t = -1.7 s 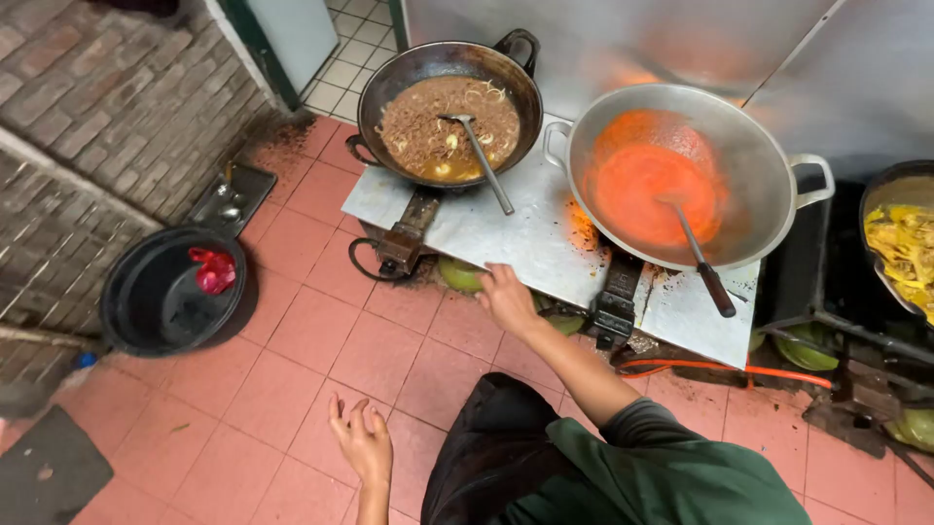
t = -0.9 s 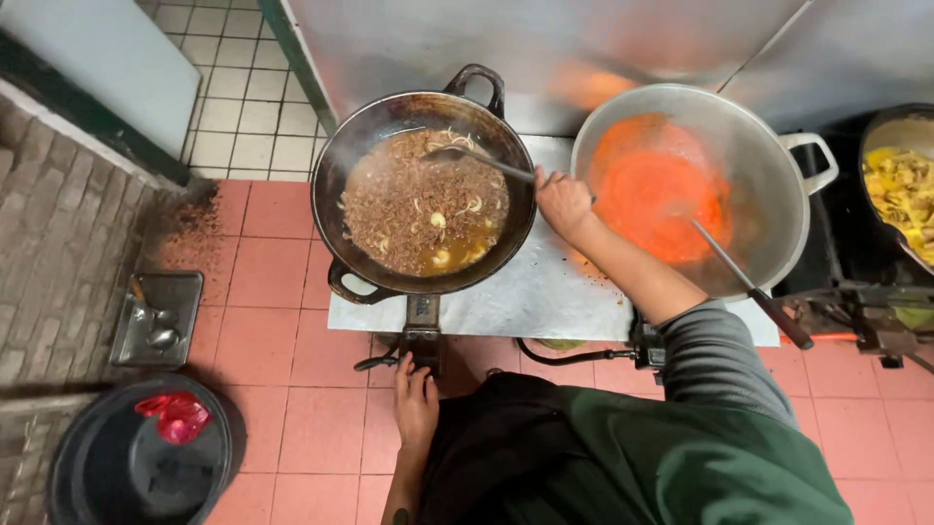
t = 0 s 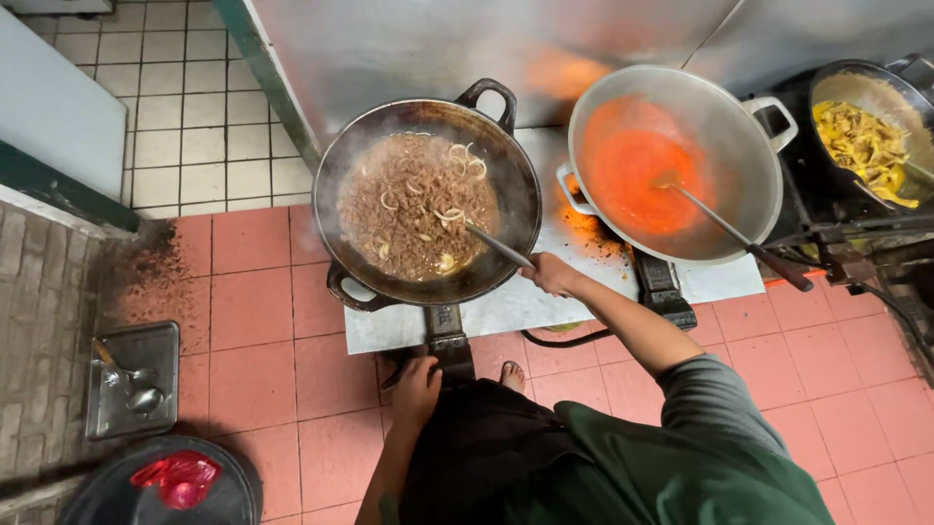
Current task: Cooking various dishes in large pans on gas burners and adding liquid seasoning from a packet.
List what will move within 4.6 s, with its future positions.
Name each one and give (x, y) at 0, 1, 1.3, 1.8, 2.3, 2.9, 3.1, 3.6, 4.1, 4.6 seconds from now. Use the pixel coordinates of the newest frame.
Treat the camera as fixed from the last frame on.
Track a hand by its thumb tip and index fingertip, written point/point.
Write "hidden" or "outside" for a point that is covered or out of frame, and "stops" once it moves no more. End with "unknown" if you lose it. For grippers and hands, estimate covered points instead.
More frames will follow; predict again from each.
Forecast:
all-metal wok spatula: (493, 244) (517, 236) (487, 239) (510, 202) (526, 181) (470, 181) (508, 163) (475, 216) (473, 213) (520, 179)
left hand: (439, 370)/(434, 359) (357, 311)/(343, 302) (358, 317)/(333, 305) (361, 312)/(336, 295) (346, 339)/(325, 326) (341, 347)/(323, 334) (341, 350)/(325, 337) (339, 357)/(324, 345) (350, 355)/(336, 344) (353, 358)/(339, 347)
right hand: (519, 273)/(529, 279) (540, 243)/(543, 238) (511, 261)/(522, 256) (575, 237)/(573, 215) (553, 199)/(562, 199) (544, 207)/(533, 184) (558, 186)/(560, 178) (499, 234)/(520, 237) (526, 238)/(542, 231) (569, 188)/(572, 179)

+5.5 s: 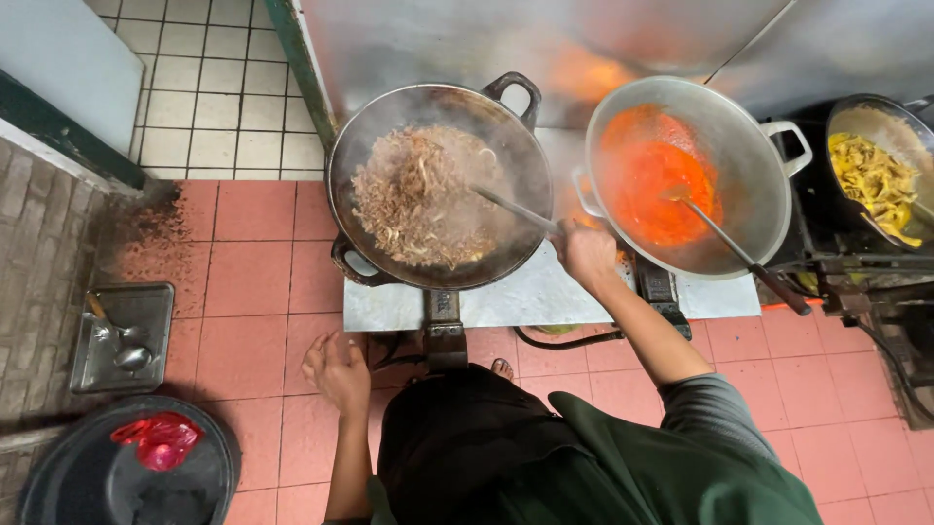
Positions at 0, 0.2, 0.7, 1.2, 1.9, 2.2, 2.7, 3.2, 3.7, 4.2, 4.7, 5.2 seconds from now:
all-metal wok spatula: (514, 209) (499, 212) (519, 201) (520, 124) (467, 155) (547, 158) (494, 199) (504, 176) (540, 218) (497, 203) (531, 174) (501, 242)
left hand: (351, 345)/(338, 334) (356, 342)/(344, 330) (357, 343)/(344, 330) (367, 344)/(355, 334) (371, 344)/(355, 334) (368, 335)/(353, 324) (364, 327)/(352, 317) (366, 321)/(355, 308) (376, 307)/(365, 292) (373, 310)/(360, 295) (376, 322)/(365, 307) (379, 346)/(368, 332)
right hand: (551, 240)/(563, 235) (566, 252)/(569, 236) (571, 235)/(573, 217) (566, 132)/(563, 115) (539, 131)/(519, 115) (600, 162)/(606, 167) (522, 218)/(535, 217) (573, 198)/(570, 182) (566, 223)/(583, 217) (530, 229)/(543, 227) (577, 187)/(580, 187) (518, 260)/(539, 261)

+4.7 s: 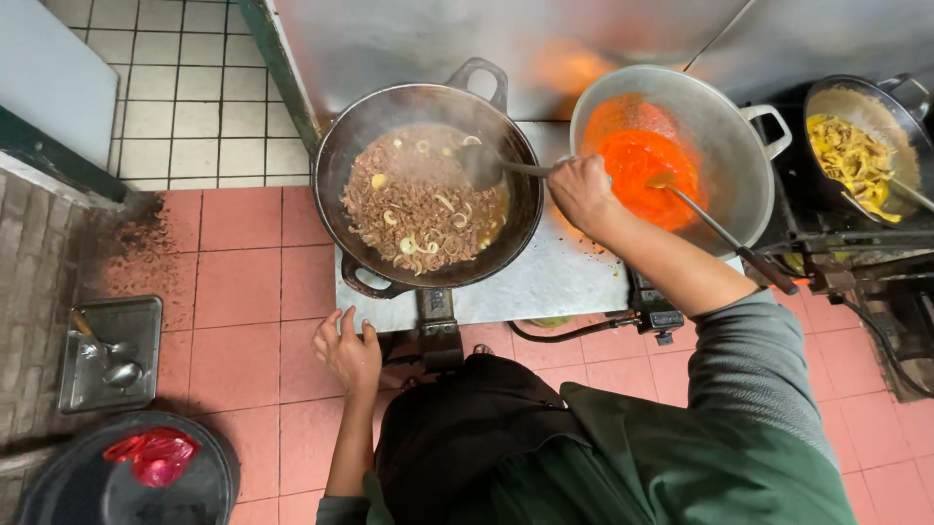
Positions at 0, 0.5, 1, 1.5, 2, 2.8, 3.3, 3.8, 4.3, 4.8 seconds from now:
all-metal wok spatula: (518, 168) (492, 238) (485, 241) (493, 263) (495, 273) (488, 272) (497, 261) (494, 219) (527, 195) (513, 208)
left hand: (365, 324)/(353, 310) (369, 348)/(357, 335) (405, 334)/(392, 314) (403, 268)/(396, 251) (403, 225)/(401, 213) (399, 229)/(398, 221) (380, 228)/(386, 194) (341, 270)/(334, 258) (351, 322)/(337, 306) (439, 320)/(436, 301)
right hand: (565, 179)/(569, 180) (509, 255)/(532, 256) (520, 282)/(531, 284) (523, 309)/(534, 306) (528, 323)/(538, 314) (524, 322)/(533, 318) (529, 313)/(539, 305) (550, 270)/(545, 247) (556, 231)/(562, 224) (548, 279)/(542, 249)

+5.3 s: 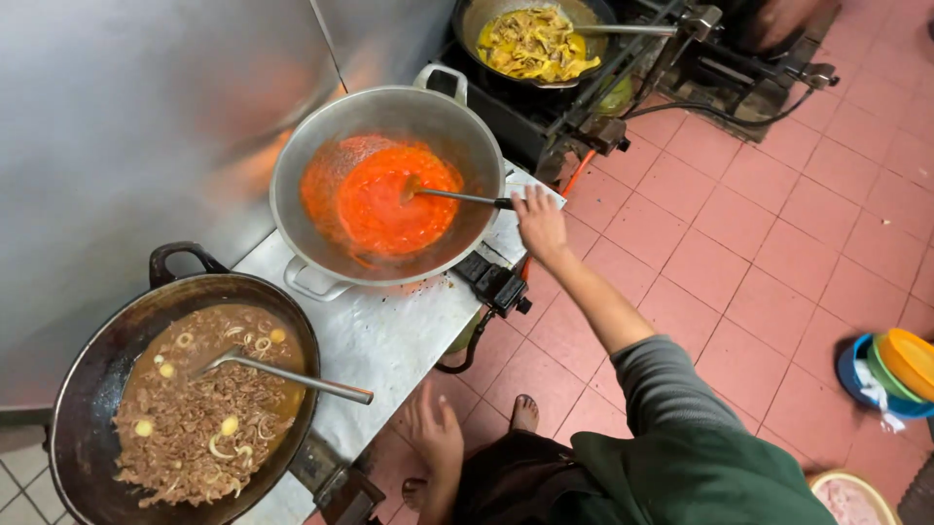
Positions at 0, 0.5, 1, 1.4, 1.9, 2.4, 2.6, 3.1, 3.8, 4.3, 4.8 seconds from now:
metal spatula with dark handle: (474, 198) (408, 213) (514, 230) (471, 173) (518, 168) (463, 161) (461, 138) (432, 131) (400, 119) (395, 120) (438, 209)
left hand: (440, 401)/(427, 383) (483, 363)/(474, 347) (455, 326)/(448, 311) (461, 310)/(456, 297) (472, 299)/(467, 287) (467, 300)/(463, 289) (449, 310)/(445, 297) (459, 311)/(453, 299) (479, 286)/(470, 277) (479, 291)/(470, 283) (469, 316)/(460, 309)
right hand: (522, 222)/(513, 190) (448, 240)/(439, 218) (575, 245)/(549, 227) (526, 184)/(498, 168) (578, 170)/(548, 157) (520, 171)/(500, 153) (518, 151)/(506, 126) (486, 126)/(476, 116) (457, 99)/(433, 97) (426, 76)/(422, 79) (472, 153)/(467, 165)

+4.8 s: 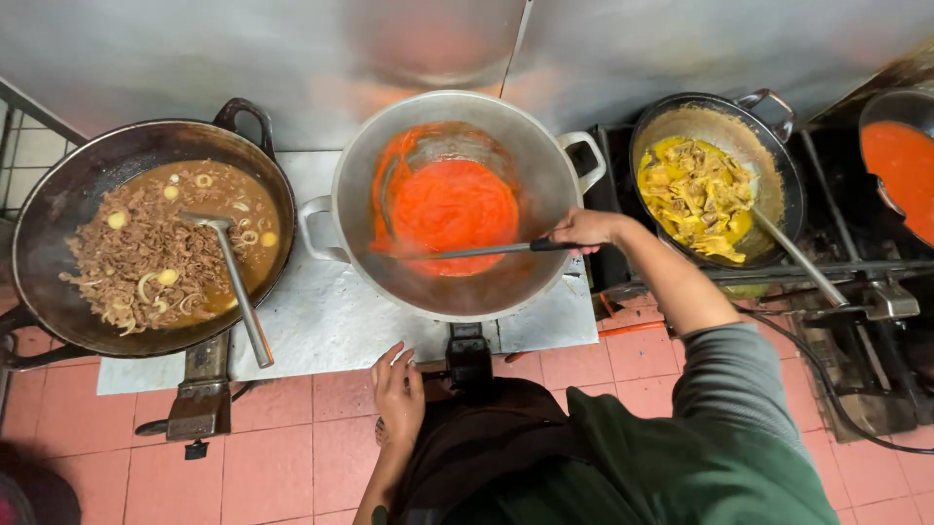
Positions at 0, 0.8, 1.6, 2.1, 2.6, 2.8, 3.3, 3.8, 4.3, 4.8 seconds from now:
metal spatula with dark handle: (489, 251) (440, 220) (469, 273) (444, 223) (542, 168) (484, 175) (537, 279) (500, 237) (552, 235) (531, 164)
left hand: (410, 363)/(409, 351) (368, 383)/(368, 367) (358, 384)/(359, 370) (376, 375)/(377, 362) (376, 370)/(375, 356) (388, 365)/(390, 350) (372, 371)/(373, 356) (352, 387)/(353, 371) (346, 392)/(348, 377) (384, 377)/(383, 363)
right hand: (553, 239)/(542, 243) (474, 260)/(474, 256) (538, 282)/(527, 276) (483, 266)/(489, 264) (598, 199)/(589, 181) (547, 195)/(535, 181) (584, 303)/(579, 287) (540, 298)/(542, 274) (598, 255)/(596, 250) (583, 189)/(572, 176)

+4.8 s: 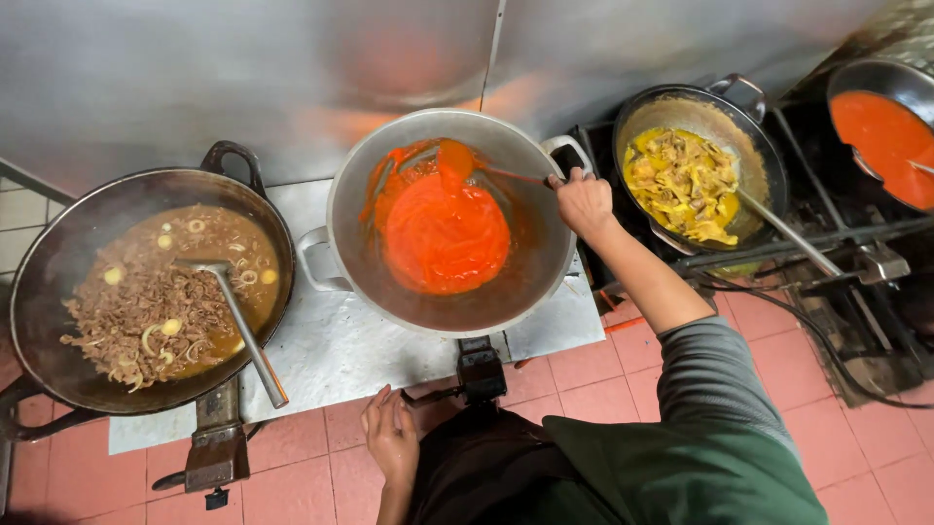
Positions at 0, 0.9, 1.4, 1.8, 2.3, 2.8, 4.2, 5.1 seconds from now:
metal spatula with dark handle: (511, 174) (486, 139) (443, 185) (560, 242) (440, 230) (506, 310) (451, 270) (504, 288)
left hand: (400, 405)/(397, 391) (418, 400)/(412, 385) (414, 410)/(409, 396) (402, 418)/(398, 405) (378, 432)/(375, 417) (352, 456)/(350, 440) (401, 490)/(399, 475) (378, 462)/(376, 446)
right hand: (564, 191)/(551, 179) (559, 142)/(534, 131) (504, 148)/(486, 153) (618, 205)/(607, 201) (487, 258)/(488, 255) (566, 326)/(559, 308) (485, 316)/(491, 302) (540, 332)/(541, 310)

